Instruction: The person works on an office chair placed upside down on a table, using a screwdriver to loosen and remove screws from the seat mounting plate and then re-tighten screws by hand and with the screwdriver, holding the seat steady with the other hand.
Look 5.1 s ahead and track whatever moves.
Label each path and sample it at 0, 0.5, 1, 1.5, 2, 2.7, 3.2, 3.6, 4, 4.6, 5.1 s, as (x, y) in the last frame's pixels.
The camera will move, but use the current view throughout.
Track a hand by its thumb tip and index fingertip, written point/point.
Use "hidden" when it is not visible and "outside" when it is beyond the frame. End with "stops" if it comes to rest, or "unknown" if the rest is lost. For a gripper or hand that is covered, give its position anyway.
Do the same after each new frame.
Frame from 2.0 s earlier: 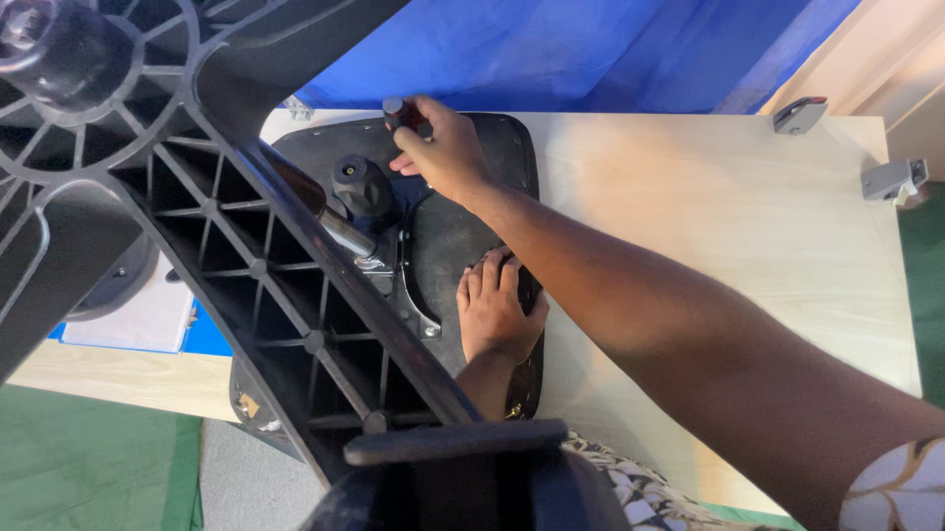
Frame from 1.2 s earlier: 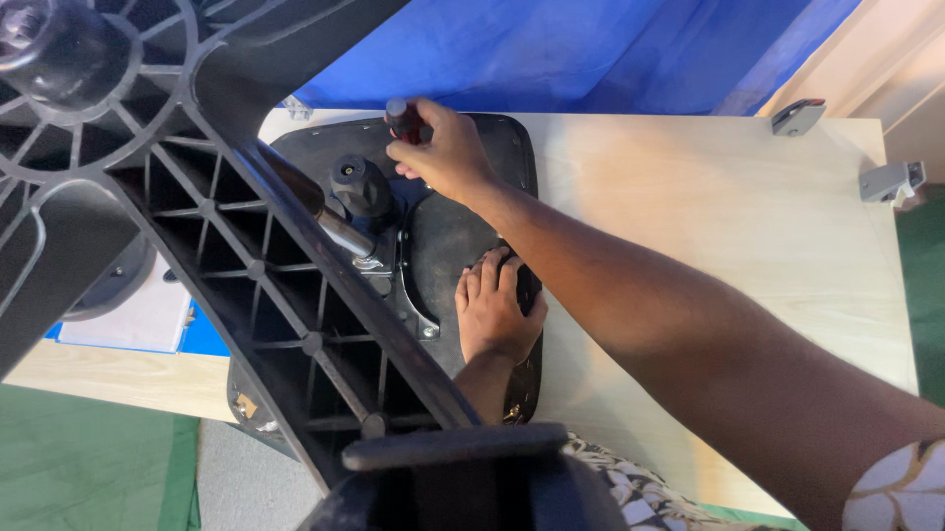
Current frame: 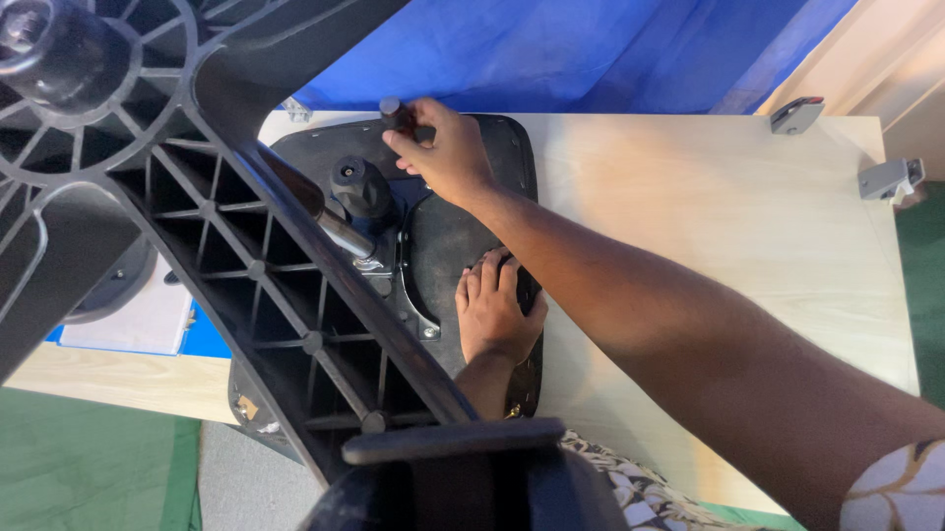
right hand: (388, 135)/(398, 117) (379, 153)/(391, 129) (382, 153)/(403, 136) (392, 144)/(394, 129) (383, 151)/(397, 120) (384, 143)/(405, 117) (388, 131)/(397, 114) (379, 148)/(384, 118) (392, 134)/(392, 114) (374, 154)/(386, 132) (381, 149)/(382, 106)

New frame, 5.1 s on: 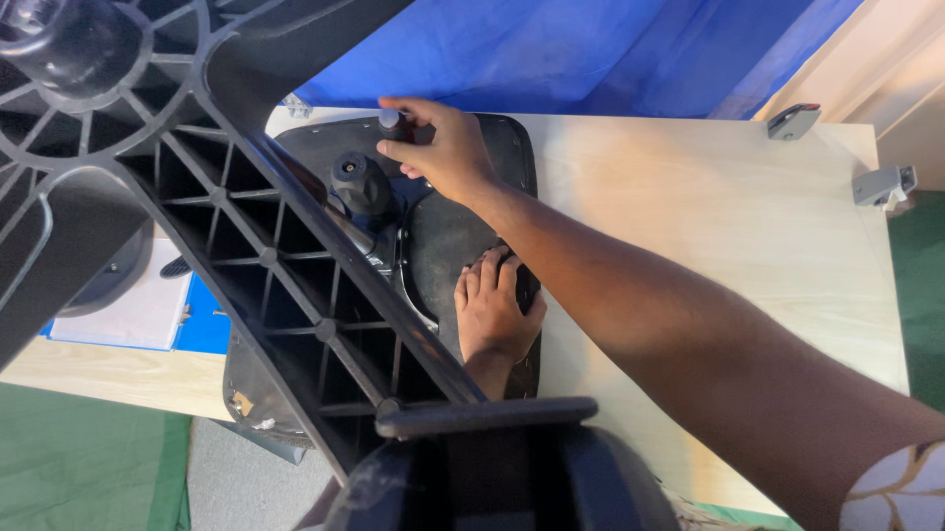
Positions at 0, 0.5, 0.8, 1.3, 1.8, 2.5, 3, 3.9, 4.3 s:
right hand: (382, 147)/(383, 105) (394, 137)/(386, 112) (377, 145)/(401, 129) (386, 148)/(390, 128) (377, 153)/(405, 125) (381, 147)/(408, 135) (397, 135)/(402, 123) (394, 131)/(402, 111) (385, 143)/(391, 117)

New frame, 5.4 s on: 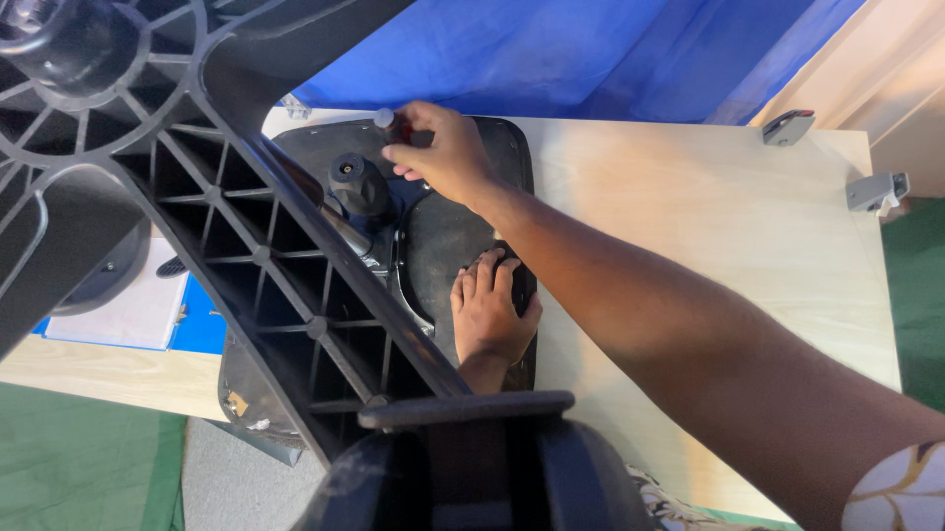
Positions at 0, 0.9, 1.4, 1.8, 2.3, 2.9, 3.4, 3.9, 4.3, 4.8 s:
screwdriver with dark red handle: (394, 131) (394, 142) (388, 136) (407, 135) (404, 140) (404, 126) (408, 123) (417, 136) (409, 116) (430, 125)
right hand: (387, 150)/(389, 122) (378, 159)/(392, 132) (379, 152)/(387, 127) (384, 152)/(395, 138) (392, 161)/(405, 132) (394, 146)/(401, 119) (395, 134)/(399, 124) (383, 152)/(410, 128) (400, 114)/(401, 124) (406, 134)/(418, 129)

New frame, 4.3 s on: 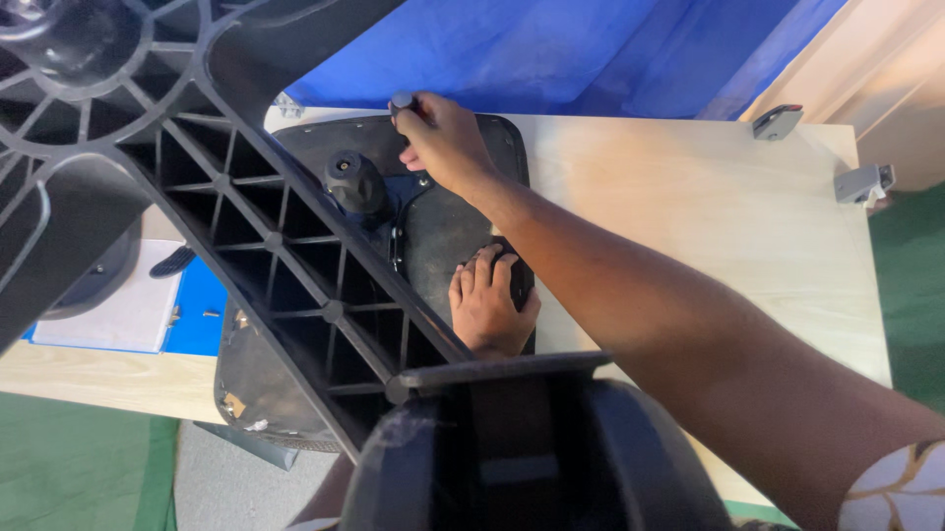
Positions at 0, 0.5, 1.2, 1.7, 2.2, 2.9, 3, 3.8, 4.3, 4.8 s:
screwdriver with dark red handle: (405, 112) (426, 122) (427, 117) (437, 143) (447, 154) (439, 145) (439, 147) (426, 144) (432, 149) (444, 143)
right hand: (396, 110)/(396, 120) (402, 131)/(414, 125) (417, 122)/(431, 108) (421, 122)/(439, 113) (452, 156)/(472, 156) (433, 124)/(452, 112) (422, 122)/(460, 120) (411, 116)/(433, 103) (430, 153)/(427, 134) (436, 125)/(458, 107)

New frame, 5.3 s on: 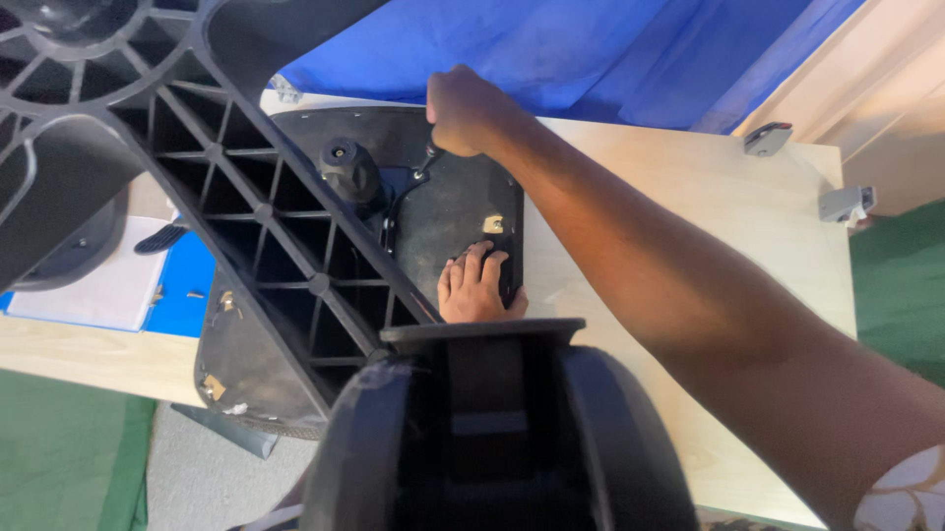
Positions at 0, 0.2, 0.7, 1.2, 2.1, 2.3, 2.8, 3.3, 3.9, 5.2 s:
screwdriver with dark red handle: (434, 146) (441, 138) (437, 135) (433, 135) (419, 131) (417, 133) (425, 148) (417, 140) stops
black star-shaped chair base with casters: (216, 153) (216, 153) (216, 153) (216, 153) (216, 153) (216, 153) (216, 153) (216, 153) (199, 150) (172, 178)
left hand: (520, 288)/(501, 252) (515, 287)/(500, 251) (516, 288)/(500, 251) (518, 287)/(504, 252) (521, 290)/(503, 253) (520, 289)/(502, 252) (521, 286)/(501, 251) (515, 296)/(497, 257) (365, 264)/(426, 222) (499, 333)/(484, 290)
right hand: (445, 130)/(435, 114) (450, 124)/(455, 102) (429, 93)/(468, 100) (443, 131)/(436, 100) (424, 118)/(416, 94) (405, 112)/(421, 83) (419, 136)/(425, 90) (401, 110)/(435, 125) (413, 120)/(422, 93) (400, 126)/(420, 96)

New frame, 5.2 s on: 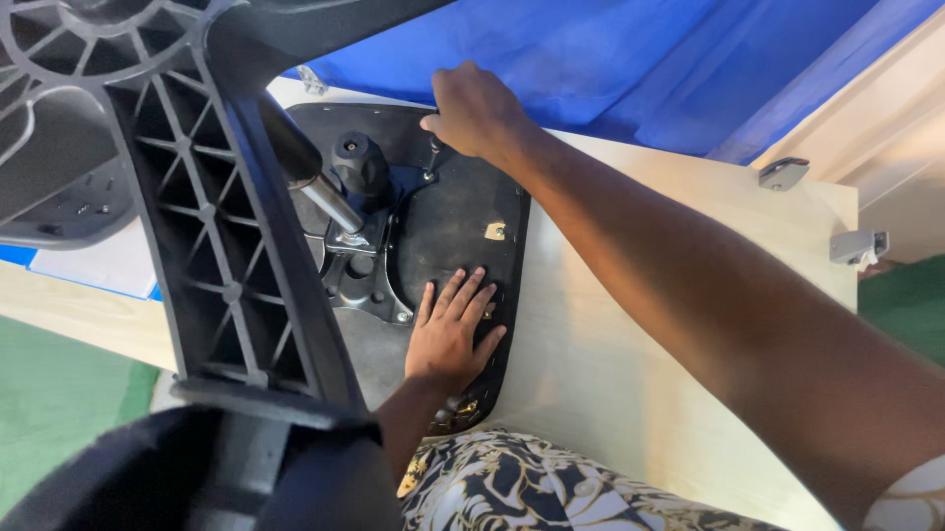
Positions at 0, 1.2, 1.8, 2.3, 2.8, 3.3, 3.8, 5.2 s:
right hand: (423, 124)/(444, 97) (451, 130)/(441, 103) (425, 148)/(445, 107) (459, 131)/(475, 110) (456, 142)/(450, 108) (434, 102)/(465, 102) (456, 112)/(456, 102) (439, 112)/(471, 108)

